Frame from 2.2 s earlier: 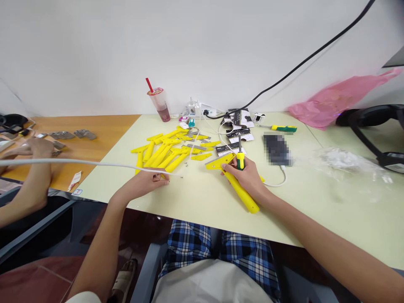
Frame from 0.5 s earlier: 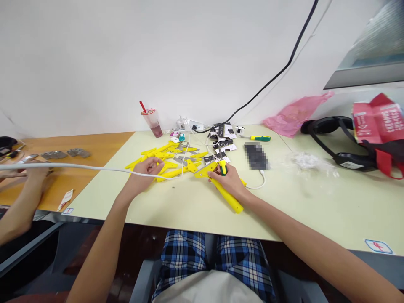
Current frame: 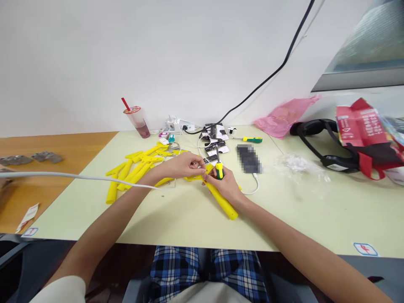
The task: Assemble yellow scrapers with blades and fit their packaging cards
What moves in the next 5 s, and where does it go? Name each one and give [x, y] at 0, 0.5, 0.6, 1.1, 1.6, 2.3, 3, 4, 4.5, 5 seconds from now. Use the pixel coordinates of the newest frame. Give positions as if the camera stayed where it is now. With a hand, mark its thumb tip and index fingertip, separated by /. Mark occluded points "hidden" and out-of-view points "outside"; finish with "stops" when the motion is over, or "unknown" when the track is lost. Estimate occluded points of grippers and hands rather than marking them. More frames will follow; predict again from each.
left hand: [206, 172]/[203, 173] [207, 173]/[203, 170] [207, 173]/[204, 169] [207, 175]/[205, 167] [208, 171]/[203, 172] [169, 159]/[173, 156] [203, 201]/[202, 193] [204, 179]/[203, 178] [208, 167]/[209, 167] [206, 166]/[206, 165]
right hand: [200, 177]/[212, 176] [200, 178]/[213, 176] [200, 179]/[213, 177] [199, 180]/[214, 180] [201, 178]/[212, 176] [204, 171]/[218, 174] [203, 174]/[215, 175] [205, 171]/[216, 172] [206, 172]/[214, 170] [206, 170]/[206, 167]

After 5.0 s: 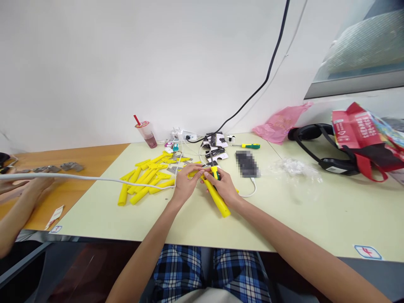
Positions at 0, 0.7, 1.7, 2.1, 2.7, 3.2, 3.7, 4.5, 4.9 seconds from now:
yellow scraper: [211, 189] [211, 189] [206, 184] [202, 183] [206, 180] [207, 179] [203, 181] [191, 179] [186, 173]
left hand: [204, 170]/[204, 170] [203, 172]/[206, 169] [194, 169]/[193, 164] [190, 168]/[189, 161] [203, 175]/[204, 162] [204, 174]/[204, 158] [207, 178]/[203, 158] [198, 175]/[195, 162] [191, 170]/[192, 156]
right hand: [202, 173]/[204, 171] [203, 173]/[205, 174] [204, 171]/[207, 173] [200, 175]/[203, 177] [204, 171]/[206, 174] [206, 171]/[207, 174] [204, 175]/[205, 178] [208, 167]/[210, 170] [212, 164]/[212, 168]

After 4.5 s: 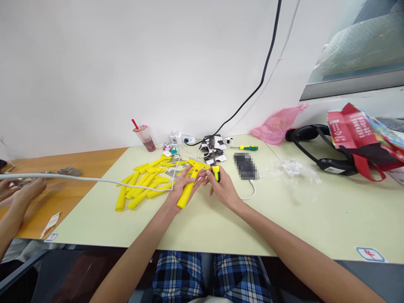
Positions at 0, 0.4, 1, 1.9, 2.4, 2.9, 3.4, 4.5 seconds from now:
yellow scraper: [189, 183] [185, 176] [179, 177] [177, 179] [179, 180] stops
green and yellow screwdriver: [216, 171] [219, 169] [190, 139] [184, 154] [185, 157] [188, 155] [191, 147] [194, 145]
left hand: [196, 178]/[193, 165] [189, 173]/[190, 159] [182, 173]/[183, 159] [182, 176]/[183, 160] [185, 175]/[185, 160] [186, 177]/[187, 161] [184, 175]/[185, 161] [184, 173]/[184, 162]
right hand: [206, 170]/[208, 173] [209, 167]/[211, 171] [187, 144]/[194, 146] [184, 158]/[184, 160] [188, 159]/[186, 160] [187, 161]/[190, 160] [185, 154]/[193, 151] [191, 149]/[193, 147]

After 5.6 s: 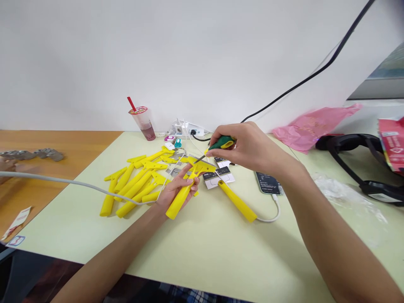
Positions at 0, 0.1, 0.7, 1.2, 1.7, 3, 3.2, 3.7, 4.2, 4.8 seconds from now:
green and yellow screwdriver: [216, 146] [216, 146] [216, 147] [213, 148] [205, 151] [204, 149] [207, 151] [205, 151] [205, 152] [208, 146]
left hand: [193, 181]/[193, 162] [193, 181]/[193, 162] [195, 182]/[193, 164] [199, 184]/[196, 165] [194, 179]/[190, 164] [198, 186]/[194, 166] stops
right hand: [208, 153]/[214, 150] [208, 153]/[214, 150] [208, 154]/[214, 151] [196, 151]/[213, 148] [200, 155]/[201, 145] [198, 156]/[190, 148] [197, 155]/[197, 151] [198, 156]/[193, 147] [199, 159]/[196, 147] [196, 158]/[201, 138]

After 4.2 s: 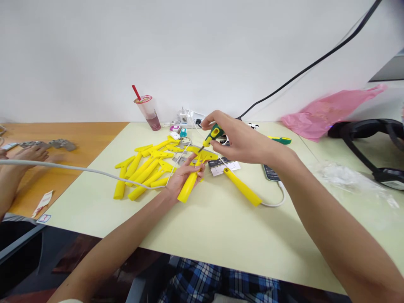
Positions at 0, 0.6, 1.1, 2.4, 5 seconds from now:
green and yellow screwdriver: [211, 136] [214, 130] [213, 130] [212, 124] hidden
right hand: [205, 143]/[203, 132] [203, 142]/[208, 123] [205, 140]/[208, 127] [204, 133]/[206, 117] unknown

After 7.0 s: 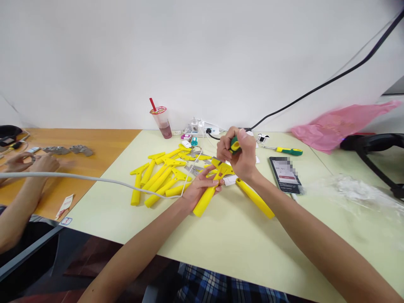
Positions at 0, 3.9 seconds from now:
yellow scraper: [212, 187] [185, 165]
green and yellow screwdriver: [234, 146] [192, 172]
left hand: [219, 184]/[216, 167] [187, 158]/[182, 150]
right hand: [241, 127]/[231, 147] [178, 184]/[184, 172]

